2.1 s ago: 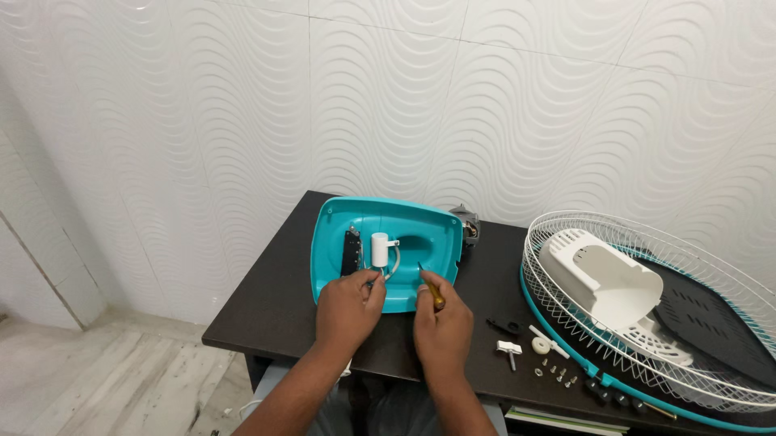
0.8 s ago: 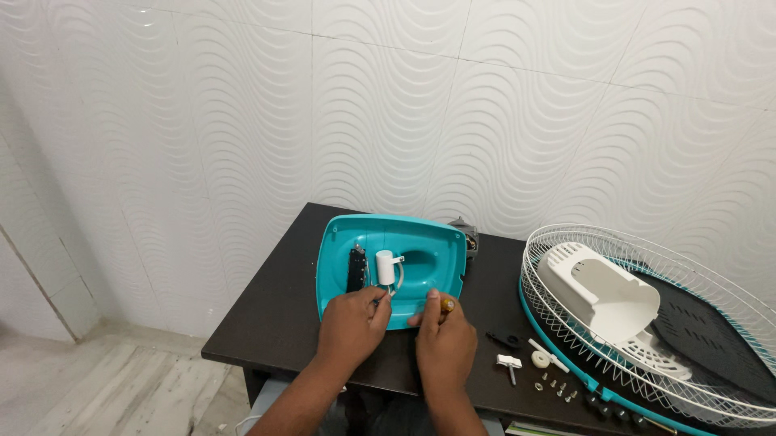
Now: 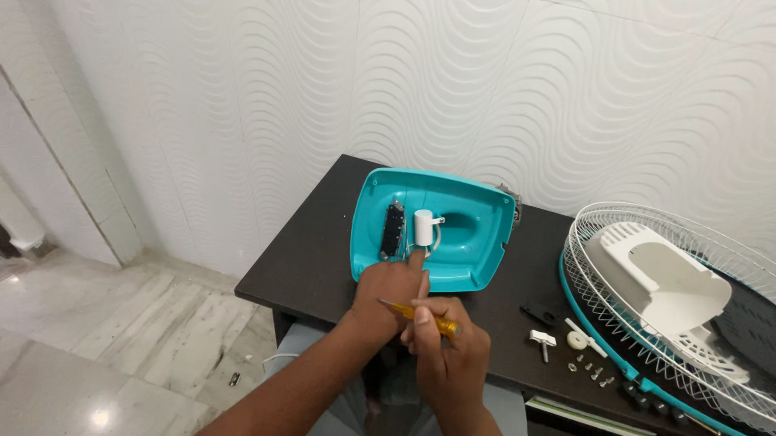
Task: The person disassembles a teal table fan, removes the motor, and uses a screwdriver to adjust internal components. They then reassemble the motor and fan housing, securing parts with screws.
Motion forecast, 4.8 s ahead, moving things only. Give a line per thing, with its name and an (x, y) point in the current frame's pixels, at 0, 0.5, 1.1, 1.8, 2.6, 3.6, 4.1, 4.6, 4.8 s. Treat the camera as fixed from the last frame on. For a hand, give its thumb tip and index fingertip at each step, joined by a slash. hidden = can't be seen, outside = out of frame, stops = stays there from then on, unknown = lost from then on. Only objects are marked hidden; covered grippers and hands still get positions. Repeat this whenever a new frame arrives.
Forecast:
yellow-handled screwdriver: (420, 316) (407, 315) (395, 325) (410, 340) (388, 365) (395, 361) (418, 325) (402, 333) (398, 344)
right hand: (425, 307)/(413, 309) (424, 300)/(403, 309) (414, 307)/(394, 318) (404, 344)/(401, 324) (392, 368)/(389, 360) (383, 365)/(389, 350) (412, 327)/(427, 311) (405, 351)/(403, 329) (394, 349)/(392, 327)

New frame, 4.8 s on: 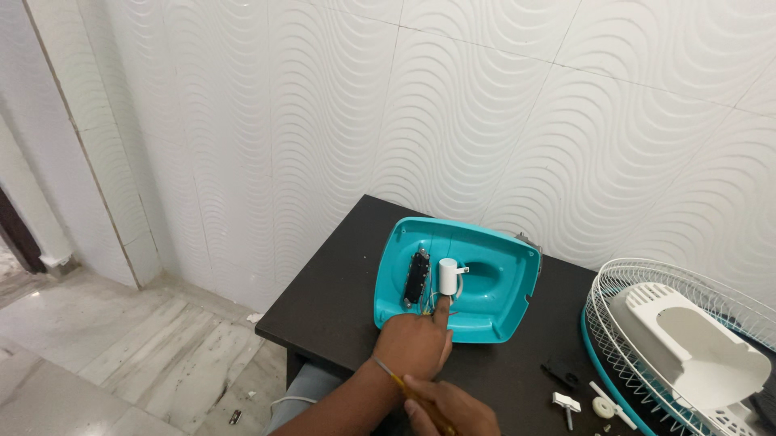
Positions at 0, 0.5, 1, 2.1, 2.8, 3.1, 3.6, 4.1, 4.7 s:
yellow-handled screwdriver: (415, 396) (412, 393) (371, 425) (498, 379) (504, 372) stops
white power cord with wire ends: (433, 304) (432, 302) (434, 305) (442, 304) (445, 311) (443, 308) (444, 309) (445, 309) (449, 305)
left hand: (450, 337)/(441, 294) (449, 337)/(441, 291) (450, 342)/(443, 297) (441, 315)/(442, 303) (441, 321)/(443, 319) (441, 320)/(442, 320) (442, 321)/(441, 324) (441, 323)/(444, 324) (441, 309)/(447, 302)
right hand: (409, 401)/(409, 377) (412, 404)/(411, 375) (370, 431)/(370, 401) (475, 389)/(504, 359) (450, 322)/(452, 311) (457, 321)/(460, 316) (454, 320)/(459, 317) (457, 315)/(459, 334) (456, 312)/(454, 306)

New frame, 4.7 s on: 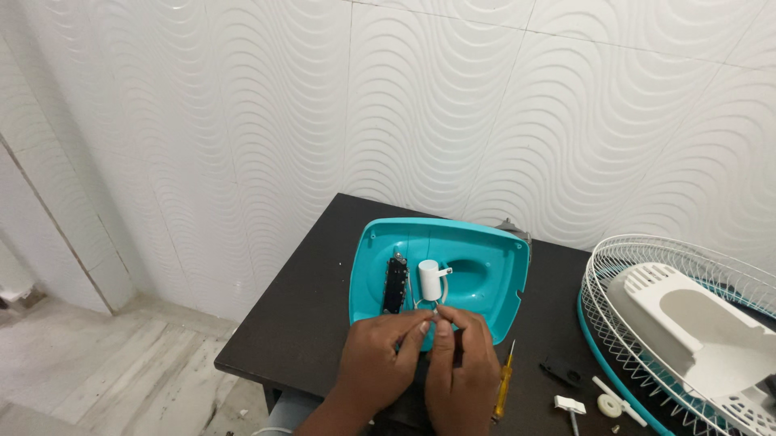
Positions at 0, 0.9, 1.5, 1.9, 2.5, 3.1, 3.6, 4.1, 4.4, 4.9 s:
white power cord with wire ends: (433, 315) (404, 328) (411, 328) (413, 327) (412, 329) (414, 328) (413, 326) (411, 327) (409, 329) (408, 321)
left hand: (424, 322)/(431, 312) (386, 309)/(383, 295) (378, 302)/(376, 285) (382, 307)/(380, 287) (381, 310)/(379, 294) (384, 311)/(381, 295) stops
right hand: (442, 322)/(440, 315) (405, 335)/(413, 326) (417, 335)/(419, 323) (417, 336)/(424, 324) (417, 339)/(423, 328) (417, 336)/(425, 327) (415, 336)/(421, 326) (410, 337)/(415, 321) (408, 337)/(413, 316) (414, 332)/(416, 317)

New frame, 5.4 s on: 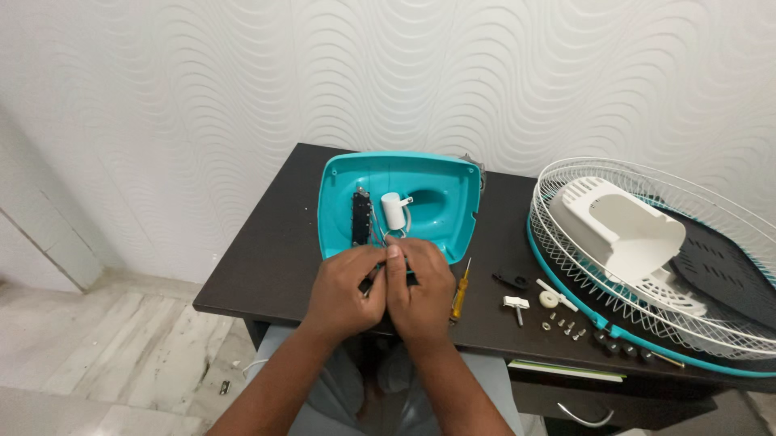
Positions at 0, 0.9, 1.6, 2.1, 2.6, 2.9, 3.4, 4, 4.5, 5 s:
teal fan base with neck: (399, 210) (399, 210) (399, 210) (399, 210) (390, 221) (388, 218) (385, 221) (382, 223) (363, 219) (366, 218)
left hand: (387, 266)/(389, 254) (384, 262)/(388, 256) (388, 257)/(392, 251) (340, 243)/(337, 227) (328, 242)/(301, 222) (328, 242)/(312, 222) (328, 242)/(313, 224) (322, 248)/(311, 227) (290, 242)/(270, 220) (316, 255)/(266, 232)
right hand: (394, 246)/(391, 236) (440, 284)/(445, 269) (429, 285)/(445, 246) (427, 290)/(445, 257) (427, 293)/(444, 262) (428, 289)/(444, 264) (439, 303)/(449, 279) (488, 289)/(495, 267) (459, 303)/(467, 280) (450, 305)/(455, 279)

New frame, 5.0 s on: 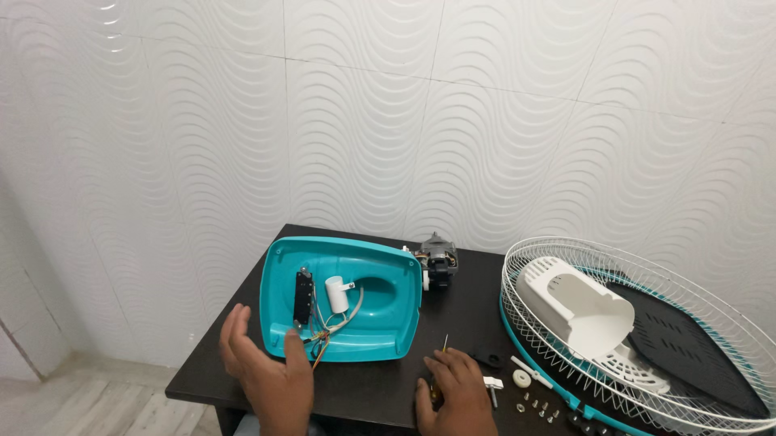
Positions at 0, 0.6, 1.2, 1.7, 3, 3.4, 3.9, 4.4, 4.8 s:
teal fan base with neck: (341, 298) (341, 297) (299, 269) (296, 256) (315, 244) (316, 246) (310, 249) (304, 254) (283, 261)
grey metal fan motor: (436, 262) (436, 262) (436, 262) (433, 266) (435, 286) (419, 296) (408, 308) (368, 330) (339, 360)
left hand: (291, 336)/(244, 314) (432, 349)/(394, 323) (332, 343)/(336, 310) (284, 326)/(286, 292) (291, 302)/(291, 288) (292, 299)/(289, 287) (282, 298)/(281, 289) (261, 291)/(253, 280) (242, 293)/(235, 281)
right hand: (424, 384)/(428, 357) (425, 386)/(430, 357) (429, 357)/(439, 345) (444, 288)/(460, 269) (432, 318)/(443, 256) (434, 335)/(434, 269) (429, 342)/(424, 278) (390, 366)/(401, 295) (364, 398)/(376, 318)

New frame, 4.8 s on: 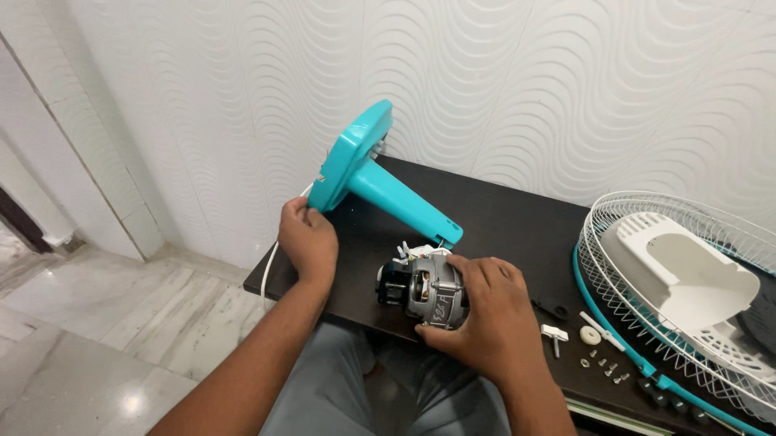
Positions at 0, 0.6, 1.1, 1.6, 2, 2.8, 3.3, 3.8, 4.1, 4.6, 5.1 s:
teal fan base with neck: (370, 176) (398, 184) stops
grey metal fan motor: (426, 287) (427, 289) (471, 308) stops
left hand: (312, 208)/(306, 196) (360, 232)/(331, 213) (368, 277)/(381, 249) (372, 272)/(381, 253) (369, 273)/(381, 252) (373, 291)/(384, 275) (373, 284)/(380, 280) (381, 261)/(385, 256) (382, 244)/(391, 246) outside outside
right hand: (427, 329)/(451, 254) (430, 332)/(446, 253) (454, 333)/(510, 278) (614, 390)/(622, 377) (566, 318)/(574, 296) (550, 300)/(560, 281) (516, 299)/(520, 291) (606, 329)/(611, 319) (629, 351)/(635, 340) (654, 374)/(659, 363) (638, 365)/(625, 339)

